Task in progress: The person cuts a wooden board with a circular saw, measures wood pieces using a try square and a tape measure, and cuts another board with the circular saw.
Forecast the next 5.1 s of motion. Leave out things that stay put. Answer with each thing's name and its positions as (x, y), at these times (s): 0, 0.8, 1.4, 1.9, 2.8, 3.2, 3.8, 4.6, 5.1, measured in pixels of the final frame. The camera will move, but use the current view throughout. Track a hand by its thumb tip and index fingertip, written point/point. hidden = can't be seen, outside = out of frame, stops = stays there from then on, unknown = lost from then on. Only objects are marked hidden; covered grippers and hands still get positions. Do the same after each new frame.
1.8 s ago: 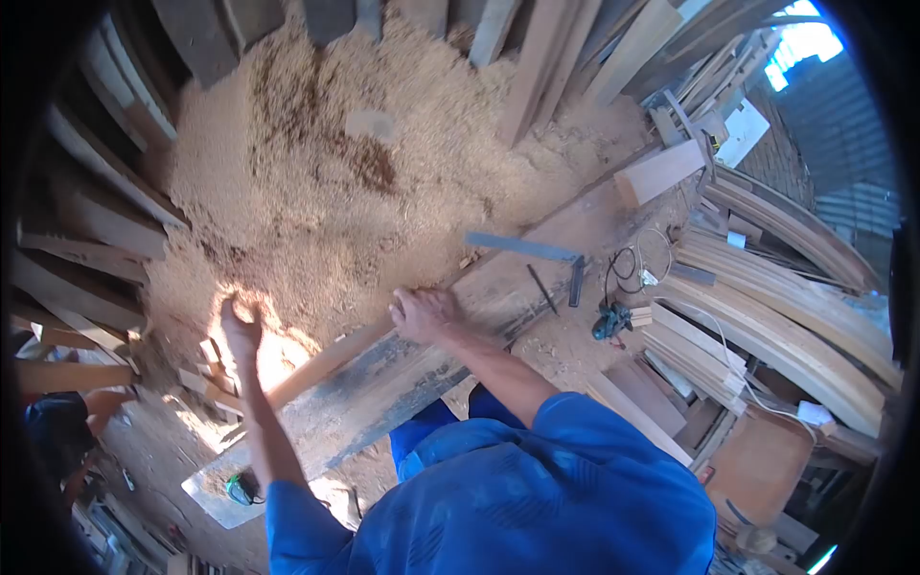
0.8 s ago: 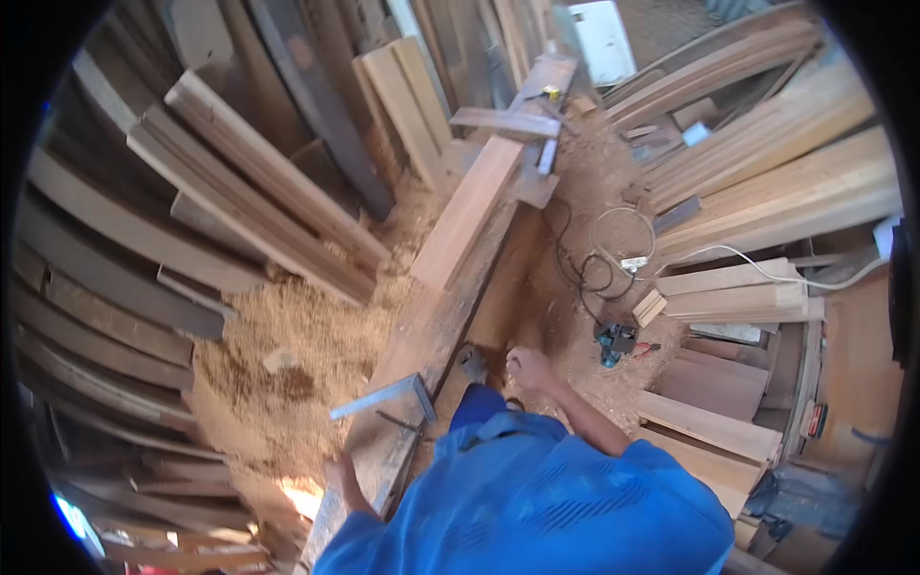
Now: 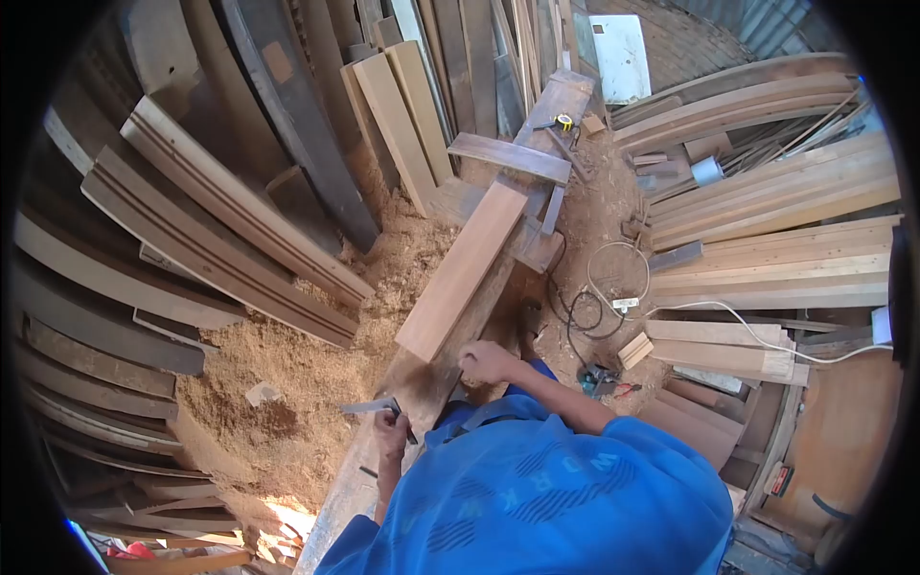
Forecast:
metal try square: (379, 405) (523, 189) (499, 198) (507, 191) (532, 184) (511, 189) (512, 185) (552, 151) (582, 88)
short pinkish wooden board: (461, 270) (468, 262) (470, 262) (465, 266) (495, 260) (490, 266) (488, 268) (460, 257) (461, 279)
left hand: (406, 413)/(397, 415) (487, 233)/(462, 219) (488, 232)/(463, 220) (481, 234)/(461, 228) (499, 274)/(480, 258) (500, 272)/(480, 253) (500, 274)/(478, 257) (474, 261)/(442, 235) (482, 284)/(458, 244)
right hand: (459, 364)/(460, 360) (540, 203)/(538, 208) (524, 216)/(523, 221) (526, 206)/(522, 213) (546, 205)/(543, 210) (533, 210)/(529, 213) (534, 208)/(529, 210) (566, 174)/(563, 179) (585, 106)/(584, 108)

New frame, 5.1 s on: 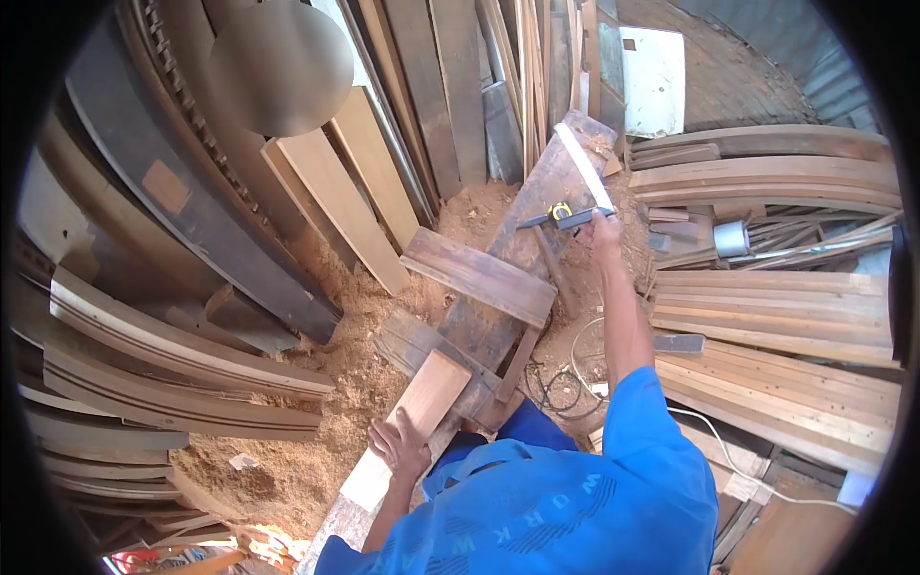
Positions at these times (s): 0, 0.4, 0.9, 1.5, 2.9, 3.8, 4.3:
metal try square: (594, 184) (588, 162) (578, 163) stops
yellow and black tape measure: (561, 213) (561, 213) (555, 213) (461, 357) (475, 342) (475, 341) (466, 358)
left hand: (424, 445)/(398, 411) (446, 422)/(398, 404) (447, 420)/(401, 399) (470, 399)/(472, 387) (354, 499)/(357, 500) (355, 499)/(357, 499) (361, 461)/(338, 467)
right hand: (593, 209)/(591, 211) (583, 183)/(580, 185) (556, 224)/(559, 204) (459, 364)/(451, 337) (486, 345)/(462, 341) (486, 346)/(461, 340) (473, 373)/(452, 357)

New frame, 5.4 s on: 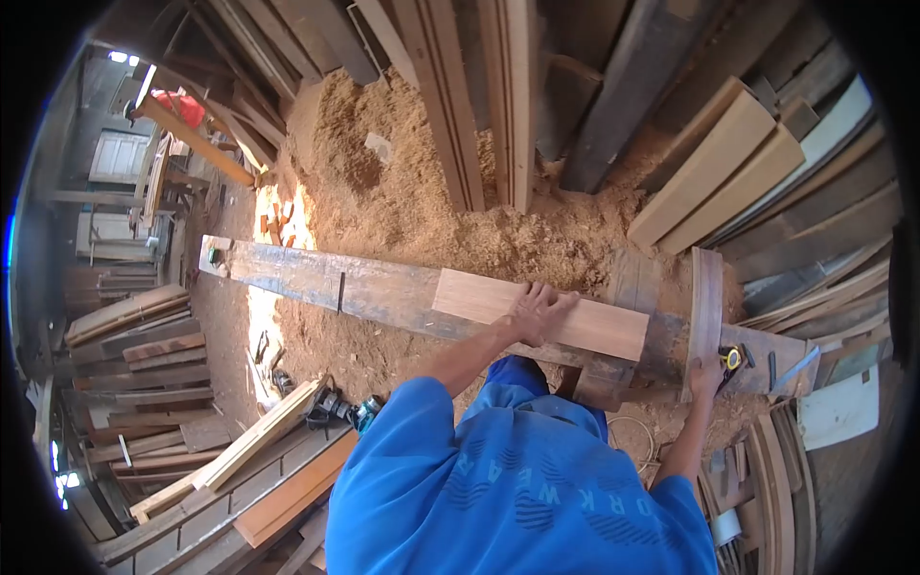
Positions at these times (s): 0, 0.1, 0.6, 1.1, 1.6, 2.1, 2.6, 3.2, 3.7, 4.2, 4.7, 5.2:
short pinkish wooden board: (539, 313) (537, 310) (434, 229) (406, 197) stops
long pale wooden board with a knot: (704, 170) (704, 170) (704, 170) (704, 170) (704, 170) (704, 170) (704, 170) (708, 168) (685, 174) (575, 269) (551, 279) (533, 256)
left hand: (539, 340)/(575, 294) (532, 337)/(572, 294) (404, 239)/(435, 213) (456, 309)/(462, 272) (484, 311)/(487, 272) (489, 317)/(487, 272) (491, 315)/(481, 277) (490, 317)/(483, 277) (510, 280)/(513, 234) (549, 239)/(563, 242) (516, 247)/(537, 237) (498, 245)/(489, 216)
right hand: (700, 360)/(714, 351) (691, 353)/(703, 346) (642, 306)/(653, 299) (629, 332)/(641, 325) (590, 347)/(641, 328) (610, 355)/(658, 340) (719, 222)/(740, 215) (750, 126)/(757, 104) (693, 151)/(705, 128) (613, 269)/(601, 280) (598, 244)/(590, 249) (537, 239)/(541, 234)

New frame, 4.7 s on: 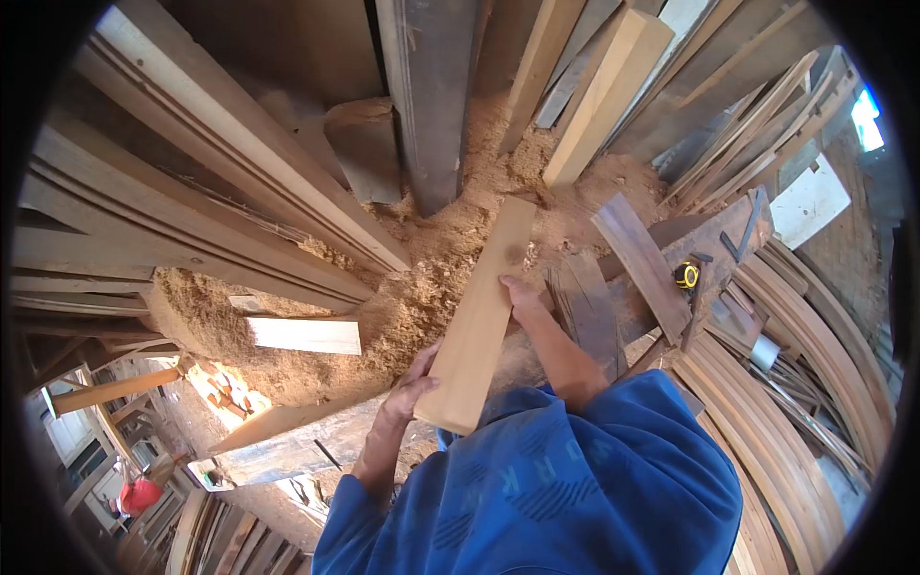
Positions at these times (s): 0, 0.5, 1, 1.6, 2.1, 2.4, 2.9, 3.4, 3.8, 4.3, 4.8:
long pale wooden board with a knot: (477, 319) (448, 312) (451, 325) (347, 270) (277, 306) (309, 331) (447, 350) (488, 355) (500, 347) (496, 356) (497, 360)
dark wooden L-shaped saw guide: (644, 266) (644, 266) (644, 266) (644, 266) (644, 266) (644, 266) (644, 266) (644, 266) (646, 268) (631, 245) (631, 245)
left hand: (434, 384)/(442, 341) (417, 380)/(386, 344) (455, 377)/(438, 328) (349, 461)/(366, 380) (299, 484)/(273, 427) (283, 467)/(266, 410) (371, 412)/(378, 394) (493, 428)/(486, 433) (519, 382)/(493, 354) (524, 379)/(495, 352) (516, 384)/(490, 358)
right hand: (499, 272)/(494, 278) (445, 338)/(444, 325) (449, 411)/(447, 395) (478, 406)/(479, 396) (531, 360)/(511, 361) (544, 369)/(535, 376) (613, 315)/(609, 322) (619, 293)/(630, 286) (641, 280)/(655, 266) (624, 200)/(628, 191) (604, 88)/(622, 64)

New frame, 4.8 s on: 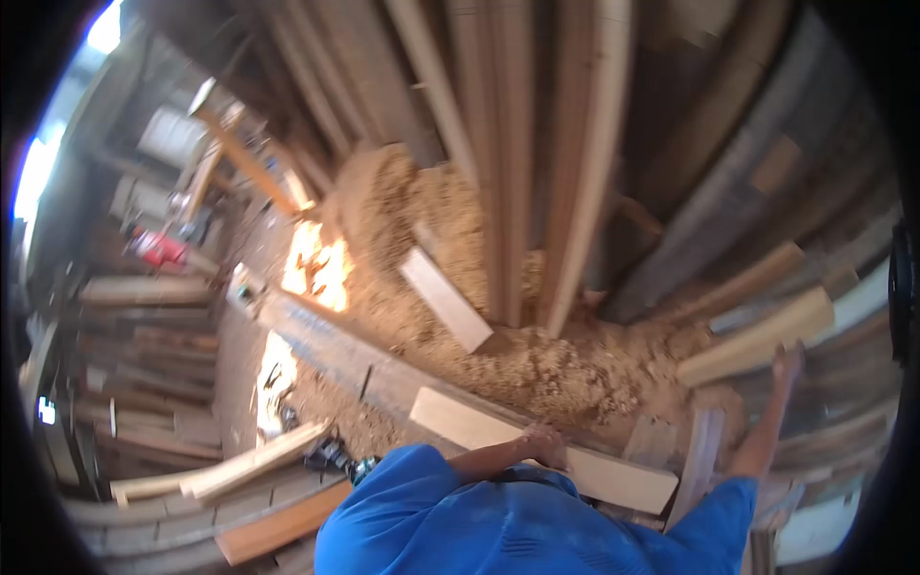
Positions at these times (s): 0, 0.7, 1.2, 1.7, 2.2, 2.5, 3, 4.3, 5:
long pale wooden board with a knot: (543, 450) (571, 455) (569, 458) (572, 458) (575, 460) (573, 458) (569, 459) (569, 466) (586, 472)
long pale wooden board: (758, 339) (765, 340) (763, 382) (736, 346) (784, 321) (761, 330) (766, 319) stops
dark wooden L-shaped saw guide: (699, 460) (699, 460) (699, 460) (699, 460) (699, 460) (699, 460) (699, 460) (699, 460) (695, 484)
left hand: (561, 469)/(558, 439) (569, 470)/(571, 441) (566, 472)/(569, 439) (565, 473)/(565, 439) (566, 473)/(568, 441) (564, 473)/(566, 442) (566, 471)/(567, 438) (526, 476)/(574, 454) (537, 488)/(579, 462)
right hand: (771, 330)/(792, 322) (810, 317)/(827, 302) (830, 380)/(832, 377) (786, 344)/(785, 339) (848, 312)/(841, 306) (820, 315)/(816, 312) (805, 322)/(797, 325) (597, 549)/(597, 547) (680, 540)/(698, 539)

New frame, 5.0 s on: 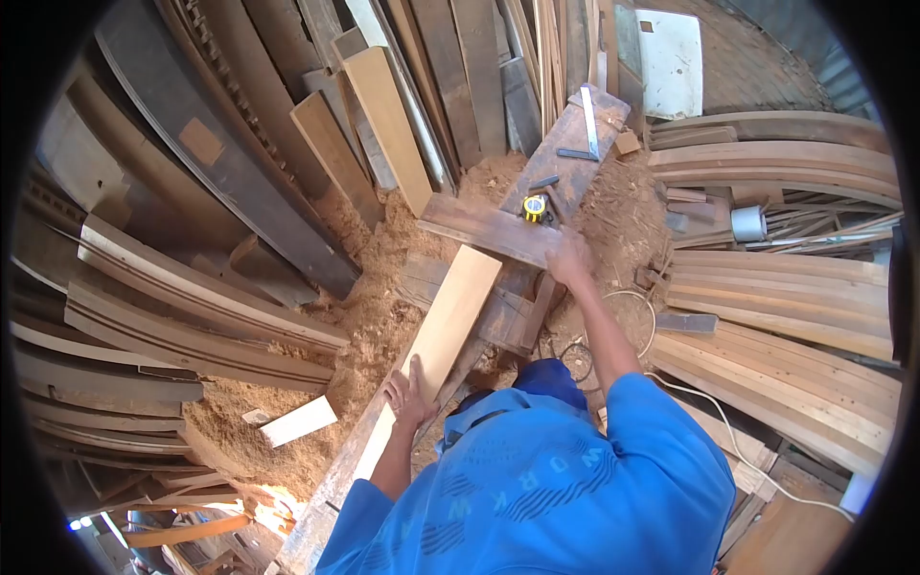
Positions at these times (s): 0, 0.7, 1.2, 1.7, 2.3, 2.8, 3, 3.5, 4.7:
yellow and black tape measure: (535, 207) (561, 158) (573, 168) (573, 168) (573, 168) (573, 168) (573, 168) (573, 168) hidden
long pale wooden board with a knot: (431, 352) (435, 350) (435, 350) (433, 353) (442, 344) (452, 326) (450, 325) (425, 361) (411, 364)
dark wooden L-shaped saw guide: (492, 231) (495, 230) (495, 231) (503, 226) (556, 219) (580, 231) (570, 226) (478, 273) (506, 216)
left hand: (436, 403)/(411, 358) (438, 402)/(406, 357) (439, 402)/(406, 357) (438, 401)/(407, 356) (460, 367)/(448, 338) (500, 289)/(483, 295) (476, 280)/(464, 283) (466, 353)/(436, 309) (429, 373)/(410, 321)
right hand: (548, 252)/(561, 227) (550, 159)/(564, 148) (564, 215)/(578, 202) (545, 243)/(542, 252) (603, 273)/(593, 283) (621, 281)/(612, 287) (615, 274)/(605, 284) (535, 306)/(523, 319) (603, 264)/(575, 277)

